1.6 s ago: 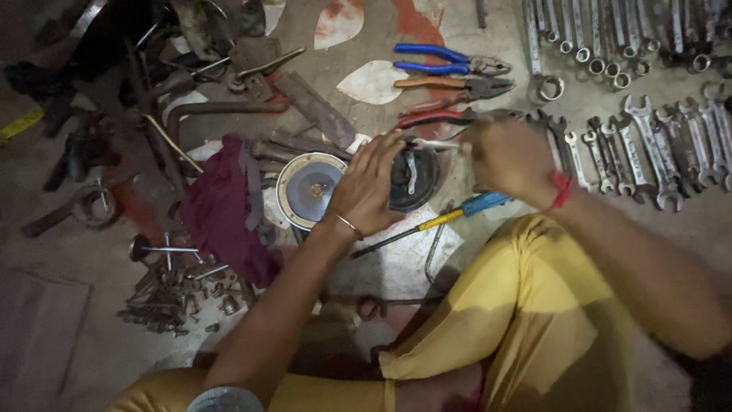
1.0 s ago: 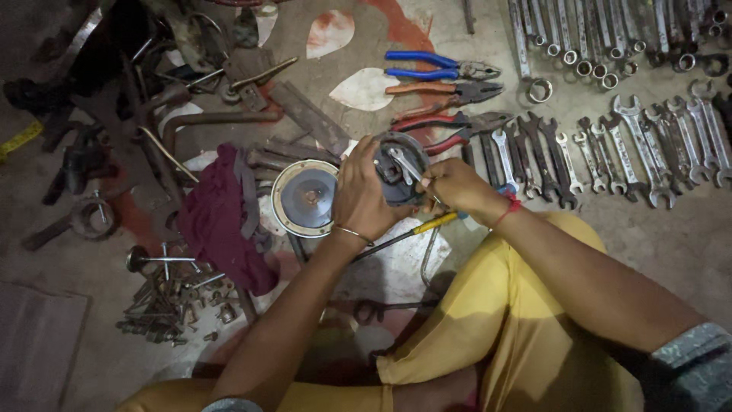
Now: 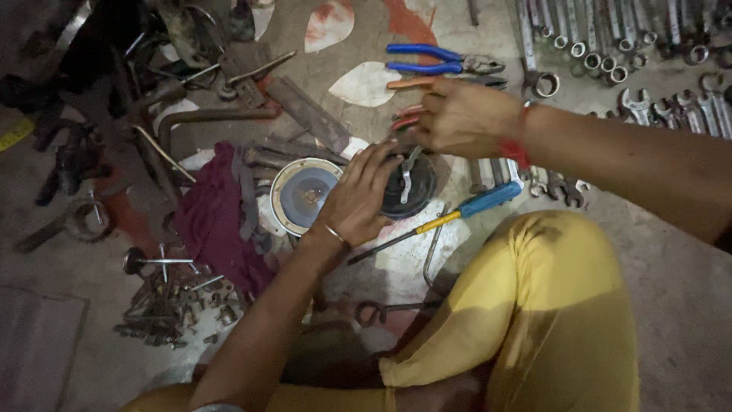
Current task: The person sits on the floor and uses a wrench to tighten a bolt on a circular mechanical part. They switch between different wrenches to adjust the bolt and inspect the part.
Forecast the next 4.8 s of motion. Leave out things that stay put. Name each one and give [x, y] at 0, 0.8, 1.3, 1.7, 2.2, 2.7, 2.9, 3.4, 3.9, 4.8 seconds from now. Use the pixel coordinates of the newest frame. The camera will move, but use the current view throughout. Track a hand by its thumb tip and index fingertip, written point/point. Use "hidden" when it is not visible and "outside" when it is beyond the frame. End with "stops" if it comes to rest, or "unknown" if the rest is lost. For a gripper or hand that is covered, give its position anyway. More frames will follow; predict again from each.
dark round metal housing: [406, 183] [406, 164] [403, 165] [407, 171] [416, 193] [407, 159] [405, 157] [406, 156] [395, 144] [410, 157]
shiny silver open-end wrench: [416, 149] [427, 164] [424, 162] [434, 150] [428, 159] [422, 168] [418, 168] [418, 162] [427, 149] [446, 122]
left hand: [390, 221]/[397, 155] [429, 202]/[372, 125] [425, 206]/[374, 128] [413, 217]/[384, 129] [414, 217]/[423, 159] [424, 200]/[375, 126] [421, 191]/[373, 127] [429, 176]/[371, 132] [429, 182]/[366, 148] [425, 197]/[377, 124]
right hand: [441, 135]/[434, 128] [439, 170]/[431, 177] [433, 165]/[430, 173] [461, 159]/[444, 153] [431, 166]/[431, 162] [430, 174]/[429, 192] [423, 173]/[420, 190] [426, 169]/[428, 181] [402, 170]/[413, 171] [464, 142]/[455, 123]

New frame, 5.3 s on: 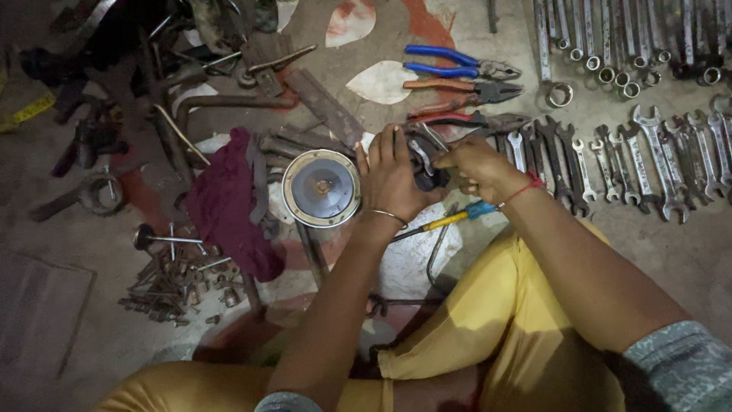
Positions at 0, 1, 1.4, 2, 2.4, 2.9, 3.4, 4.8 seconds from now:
dark round metal housing: [422, 158] [432, 171] [425, 169] [465, 129] [411, 150] [361, 155] [359, 161] [350, 188]
shiny silver open-end wrench: [441, 144] [437, 135] [453, 131] [549, 91] [494, 110] [433, 150] [426, 163] [430, 186]
left hand: [443, 198]/[394, 126] [439, 204]/[414, 134] [418, 169]/[413, 141] [510, 215]/[499, 165] [381, 163]/[374, 137] [333, 153]/[320, 131] [335, 153]/[324, 130] [330, 168]/[329, 149]
right hand: [434, 162]/[445, 165] [431, 148]/[429, 133] [443, 152]/[440, 151] [520, 115]/[521, 120] [462, 134]/[465, 130] [439, 156]/[437, 168] [433, 169]/[430, 173] [435, 190]/[431, 193]

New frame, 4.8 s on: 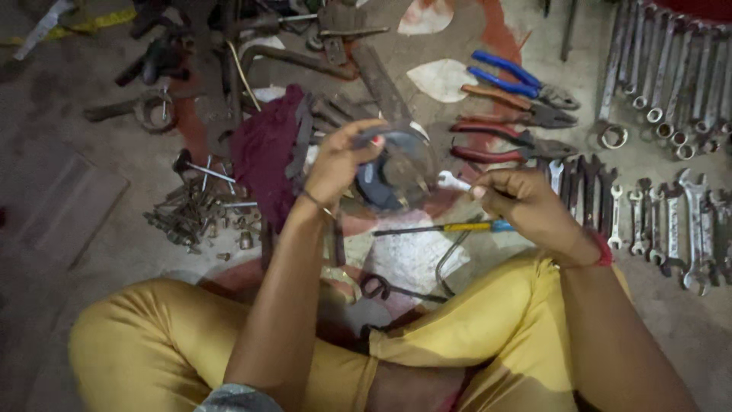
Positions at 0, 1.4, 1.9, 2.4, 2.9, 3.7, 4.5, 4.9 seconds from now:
dark round metal housing: [393, 169] [394, 158] [403, 156] [403, 159] [404, 156] stops
shiny silver open-end wrench: [471, 189] [475, 185] [460, 168] [456, 167] [457, 162] stops
left hand: [381, 145]/[385, 127] [380, 135]/[377, 115] [395, 135]/[390, 112] [398, 136]/[392, 113] [397, 137]/[390, 113] [399, 134]/[392, 110] [401, 136]/[392, 110] [404, 139]/[394, 110]
right hand: [475, 194]/[470, 196] [457, 194]/[455, 178] [441, 173]/[449, 159] [450, 175]/[446, 162] [445, 173]/[444, 165] [446, 166]/[449, 156] [451, 168]/[451, 149] [451, 168]/[452, 157]

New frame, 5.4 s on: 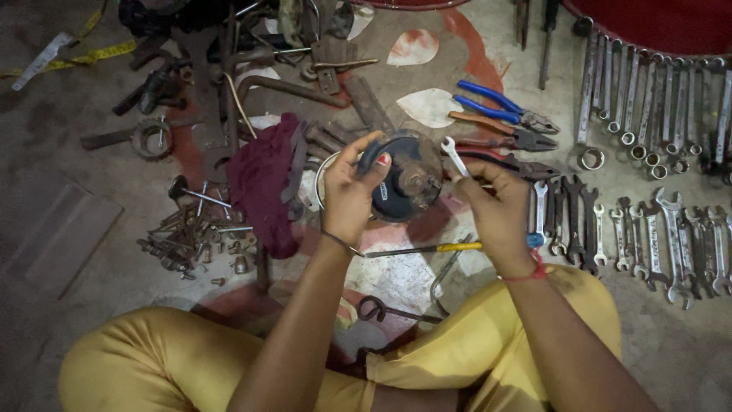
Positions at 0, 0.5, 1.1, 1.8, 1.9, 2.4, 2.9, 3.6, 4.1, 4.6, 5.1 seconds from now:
dark round metal housing: [401, 175] [406, 173] [401, 190] [403, 188] [404, 189] [386, 180] [422, 178] [457, 200] [454, 202] [448, 207] [448, 207]
shiny silver open-end wrench: [463, 169] [470, 188] [464, 212] [481, 177] [479, 178] [517, 193] hidden hidden [616, 231] stops
small dull steel open-end wrench: [619, 239] [619, 239] [619, 239] [619, 239] [619, 239] [619, 239] [619, 239] [619, 239] [572, 228] [528, 217] [488, 208]
left hand: [388, 159]/[382, 135] [387, 156]/[382, 132] [391, 168]/[394, 147] [390, 165]/[391, 147] [390, 166]/[390, 144] [368, 162]/[358, 146] [402, 163]/[401, 142] [466, 223]/[439, 168] [464, 225]/[431, 172] [456, 229]/[428, 173] [450, 233]/[425, 176]
right hand: [462, 181]/[453, 173] [467, 191]/[472, 199] [461, 210]/[467, 208] [487, 171]/[482, 170] [485, 173]/[480, 171] [516, 172]/[511, 170] [470, 176]/[458, 182] [506, 208]/[499, 204] [625, 234]/[632, 231] [624, 230]/[632, 230] [501, 210]/[490, 200]

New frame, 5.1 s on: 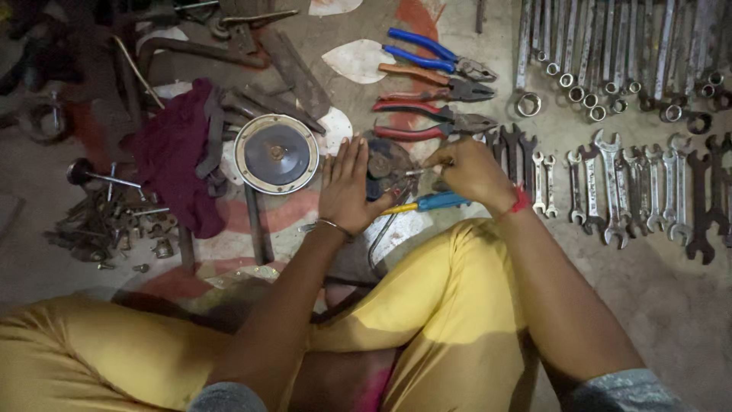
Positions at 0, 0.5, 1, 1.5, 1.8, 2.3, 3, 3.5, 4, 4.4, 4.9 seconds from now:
small dull steel open-end wrench: [428, 169] [425, 168] [419, 162] [418, 165] [418, 168] [424, 168] hidden hidden hidden hidden [403, 175]
right hand: [439, 171]/[429, 161] [437, 169]/[433, 163] [428, 160]/[423, 153] [392, 142]/[389, 136] [427, 168]/[425, 161] [431, 168]/[431, 161] [422, 156]/[413, 151] [403, 173]/[404, 170] [402, 179]/[401, 173] [398, 177]/[398, 170] [408, 175]/[402, 164]

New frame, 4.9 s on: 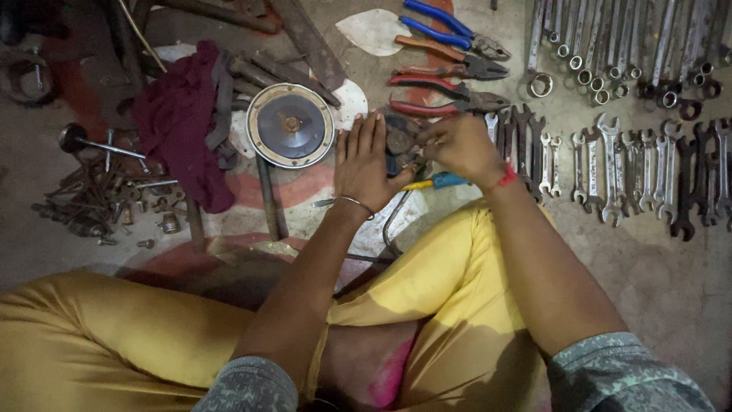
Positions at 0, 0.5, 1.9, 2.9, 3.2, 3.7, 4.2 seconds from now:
small dull steel open-end wrench: [422, 150] [420, 150] hidden hidden hidden [441, 144] [435, 141]
right hand: [428, 150]/[421, 139] [422, 152]/[419, 144] [418, 153]/[423, 146] [455, 145]/[453, 134] [459, 139]/[459, 132] [447, 146]/[440, 142] [457, 141]/[438, 135]

